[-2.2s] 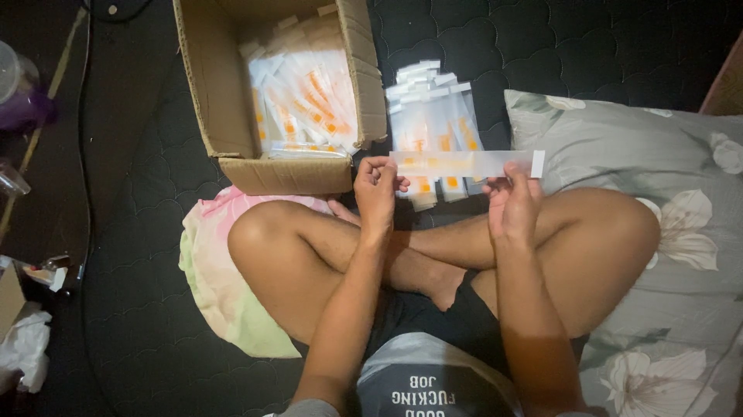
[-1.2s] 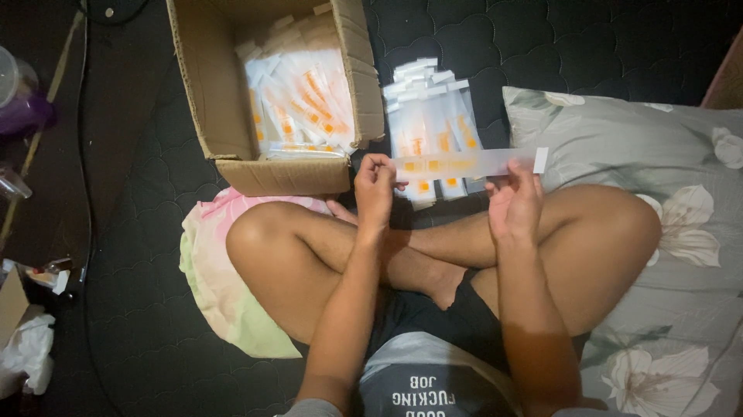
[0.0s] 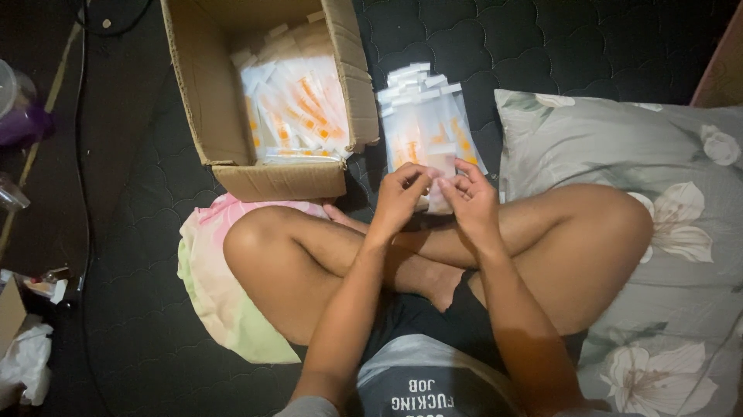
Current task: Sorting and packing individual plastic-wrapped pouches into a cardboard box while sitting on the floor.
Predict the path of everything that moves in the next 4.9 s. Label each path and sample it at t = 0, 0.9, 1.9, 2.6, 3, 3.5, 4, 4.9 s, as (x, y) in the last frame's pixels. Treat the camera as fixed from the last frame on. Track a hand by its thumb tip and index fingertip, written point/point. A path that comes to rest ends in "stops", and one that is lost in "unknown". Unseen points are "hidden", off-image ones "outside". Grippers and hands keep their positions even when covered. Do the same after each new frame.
translucent plastic pouch with orange print: (440, 180) (429, 179) (427, 179) (438, 154) (467, 173) (440, 173) (416, 167) (418, 166)
left hand: (434, 173)/(437, 175) (415, 126)/(420, 128) (417, 128)/(420, 130) (403, 138)/(402, 136) (419, 176)/(417, 176) (395, 173)/(392, 174) (372, 172)/(370, 176) (374, 170)/(368, 173)
right hand: (443, 182)/(452, 160) (428, 216)/(429, 200) (424, 218)/(426, 206) (480, 189)/(484, 186) (458, 193)/(461, 185) (468, 167)/(470, 171) (482, 166)/(484, 164) (487, 163)/(488, 161)

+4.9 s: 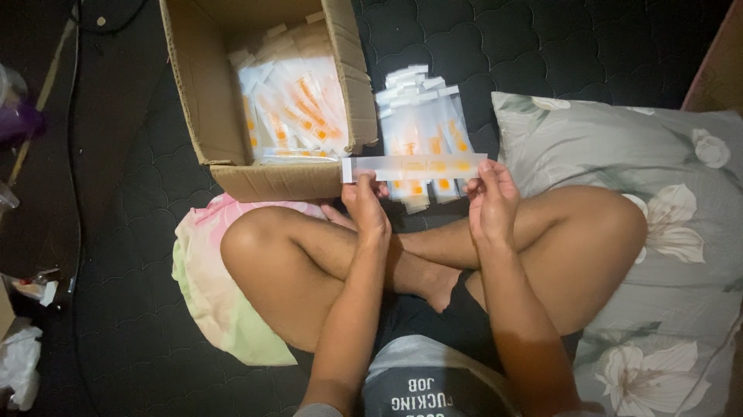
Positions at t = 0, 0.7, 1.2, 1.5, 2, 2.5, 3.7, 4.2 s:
translucent plastic pouch with orange print: (416, 168) (460, 179) (455, 201) (449, 196) (433, 170) (428, 177) (425, 178) (432, 180)
left hand: (372, 172)/(366, 174) (432, 205)/(435, 192) (446, 188)/(448, 166) (445, 172)/(446, 172) (410, 102)/(411, 108) (413, 113)/(411, 117) (407, 115)/(405, 121) (411, 136)/(406, 140)
right hand: (484, 165)/(484, 163) (541, 163)/(543, 162) (471, 177)/(490, 159) (457, 179)/(485, 151) (440, 213)/(447, 187) (434, 223)/(437, 196) (430, 223)/(432, 211) (446, 212)/(450, 208)

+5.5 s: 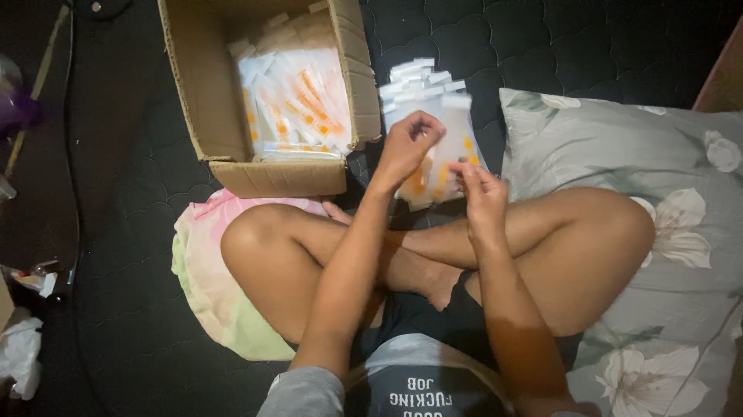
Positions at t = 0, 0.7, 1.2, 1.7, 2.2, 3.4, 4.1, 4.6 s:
translucent plastic pouch with orange print: (448, 148) (427, 146) (427, 139) (433, 143) (428, 135) stops
translucent plastic pouch with orange print: hidden hidden hidden hidden hidden hidden (310, 103) (444, 170)
left hand: (443, 133)/(445, 126) (416, 108)/(416, 108) (415, 104)/(414, 103) (424, 112)/(421, 112) (441, 123)/(435, 115) (326, 124)/(324, 121) (297, 109)/(294, 102) (398, 167)/(401, 165)
right hand: (465, 164)/(453, 163) (445, 198)/(433, 204) (449, 191)/(436, 194) (424, 185)/(437, 177) (424, 179)/(434, 168) (339, 121)/(338, 122) (330, 95)/(334, 96) (490, 156)/(491, 151)

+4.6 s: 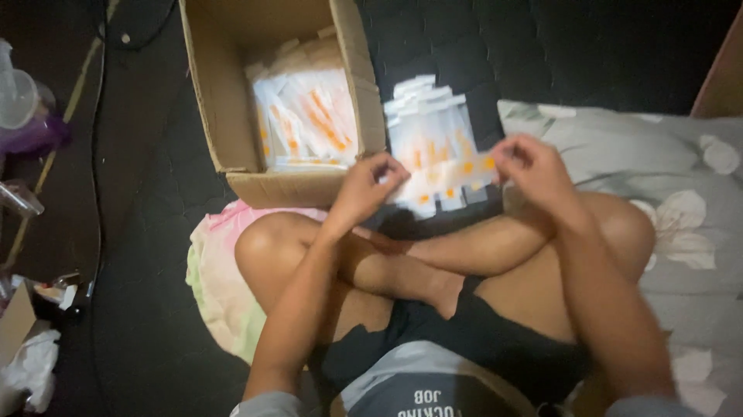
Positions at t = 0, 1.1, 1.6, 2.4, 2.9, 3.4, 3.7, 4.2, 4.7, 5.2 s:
translucent plastic pouch with orange print: (447, 176) (466, 188) (441, 169) (435, 165) (432, 165) (465, 178) (470, 205) (445, 190) (432, 168) (431, 168)
left hand: (402, 174)/(405, 173) (419, 199)/(421, 192) (384, 174)/(386, 173) (377, 168)/(381, 167) (377, 158)/(379, 157) (408, 198)/(408, 193) (436, 218)/(441, 204) (430, 140)/(429, 145) (427, 114)/(424, 114) (427, 113)/(425, 113)
right hand: (490, 162)/(491, 157) (428, 192)/(432, 193) (491, 164)/(497, 169) (493, 164)/(495, 162) (491, 165)/(492, 164) (521, 152)/(523, 155) (479, 161)/(485, 157) (438, 186)/(443, 175) (434, 217)/(427, 199) (430, 218)/(424, 200)

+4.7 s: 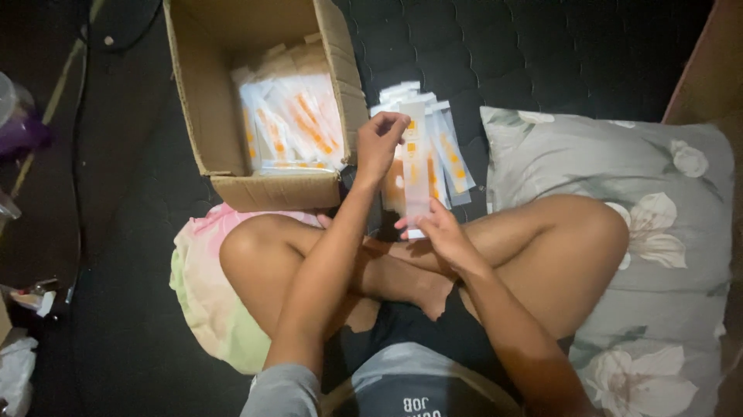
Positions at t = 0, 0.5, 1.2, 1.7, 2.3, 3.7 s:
translucent plastic pouch with orange print: (416, 171) (414, 171) (413, 171) (413, 170) (429, 160) (420, 175)
left hand: (409, 118)/(407, 118) (410, 117)/(407, 118) (406, 117)/(405, 116) (402, 117)/(403, 118) (368, 153)/(367, 155) (353, 166)/(357, 171)
right hand: (418, 220)/(411, 202) (414, 220)/(408, 202) (412, 220)/(407, 204) (414, 219)/(407, 205) (477, 175)/(486, 172) (469, 176)/(476, 176)

